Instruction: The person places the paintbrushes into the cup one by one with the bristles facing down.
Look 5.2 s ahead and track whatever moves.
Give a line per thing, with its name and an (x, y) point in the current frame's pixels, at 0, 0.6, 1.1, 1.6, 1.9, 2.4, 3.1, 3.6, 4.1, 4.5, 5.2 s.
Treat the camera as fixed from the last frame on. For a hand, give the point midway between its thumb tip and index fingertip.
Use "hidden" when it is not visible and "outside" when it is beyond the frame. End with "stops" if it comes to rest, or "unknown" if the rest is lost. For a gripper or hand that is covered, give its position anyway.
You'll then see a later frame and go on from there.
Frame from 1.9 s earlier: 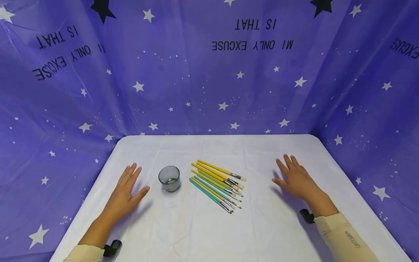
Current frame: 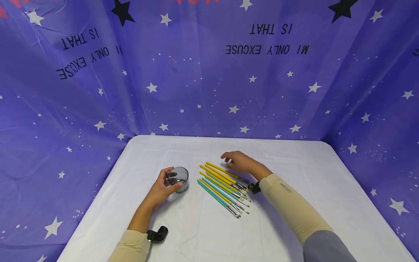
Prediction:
thick yellow paintbrush: (228, 172) (228, 172) (228, 172) (228, 173) (229, 173) (228, 169) (223, 163) (216, 163) (207, 159) (202, 154) (195, 151)
right hand: (223, 163) (211, 161) (208, 165) (209, 165) (210, 165) (211, 157) (207, 147) (202, 141) (202, 131) (203, 126) (200, 125)

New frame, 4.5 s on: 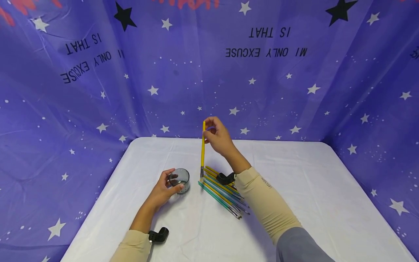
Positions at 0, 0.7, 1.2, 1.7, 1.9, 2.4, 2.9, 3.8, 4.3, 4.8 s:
thick yellow paintbrush: (202, 156) (195, 153) (190, 155) (183, 163) stops
right hand: (203, 127) (201, 127) (197, 129) (188, 139) (186, 141) (185, 142) (193, 146) (205, 162) (206, 168) (209, 170)

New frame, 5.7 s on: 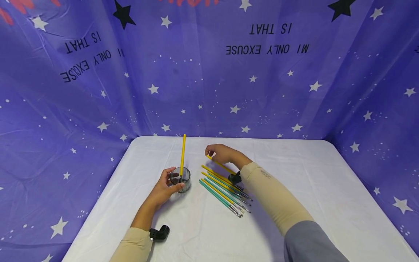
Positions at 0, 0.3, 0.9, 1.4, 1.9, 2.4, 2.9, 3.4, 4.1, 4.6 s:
thick yellow paintbrush: (227, 169) (226, 166) (221, 165) (213, 161) (200, 149) (190, 153) (185, 162) (182, 162) stops
right hand: (210, 158) (209, 154) (206, 147) (203, 135) (203, 122) (193, 129) (187, 138) (181, 140) (193, 157) (204, 165)

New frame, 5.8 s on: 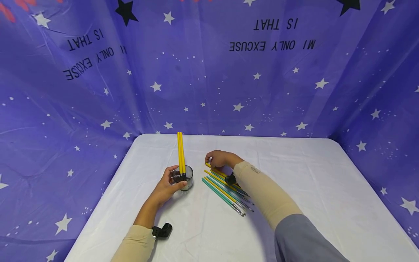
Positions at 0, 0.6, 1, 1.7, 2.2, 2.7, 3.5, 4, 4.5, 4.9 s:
thick yellow paintbrush: (226, 176) (225, 173) (221, 169) (209, 163) (195, 154) (188, 152) (185, 160) stops
right hand: (209, 168) (209, 163) (206, 155) (197, 139) (192, 126) (187, 127) (183, 137) (186, 141) (201, 156) (209, 165)

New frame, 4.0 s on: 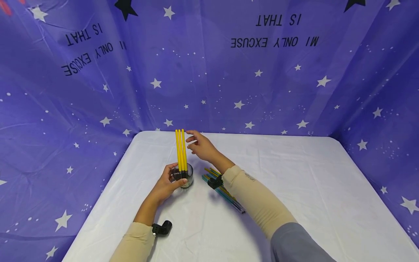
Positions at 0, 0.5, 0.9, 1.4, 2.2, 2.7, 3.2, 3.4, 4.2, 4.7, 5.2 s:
thin yellow paintbrush: (230, 181) (230, 181) (230, 181) (230, 181) (230, 181) (229, 176) (224, 168) (220, 164) (199, 145) (189, 153) (187, 160)
right hand: (186, 139) (201, 154) (209, 163) (211, 169) (214, 172) (213, 166) (209, 151) (207, 144) (200, 120) (189, 129) (185, 138)

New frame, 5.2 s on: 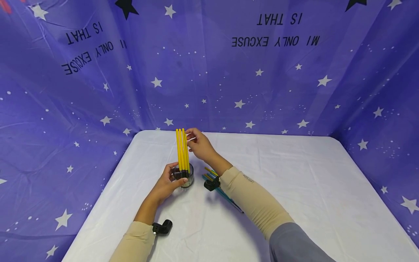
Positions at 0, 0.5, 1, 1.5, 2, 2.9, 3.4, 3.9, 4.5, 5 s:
thin teal paintbrush: (233, 185) (233, 185) (233, 185) (233, 185) (234, 185) (232, 179) (228, 172) (217, 163) (199, 146) (190, 151)
right hand: (185, 137) (195, 150) (208, 164) (214, 173) (215, 174) (215, 166) (211, 155) (207, 140) (199, 122) (190, 127)

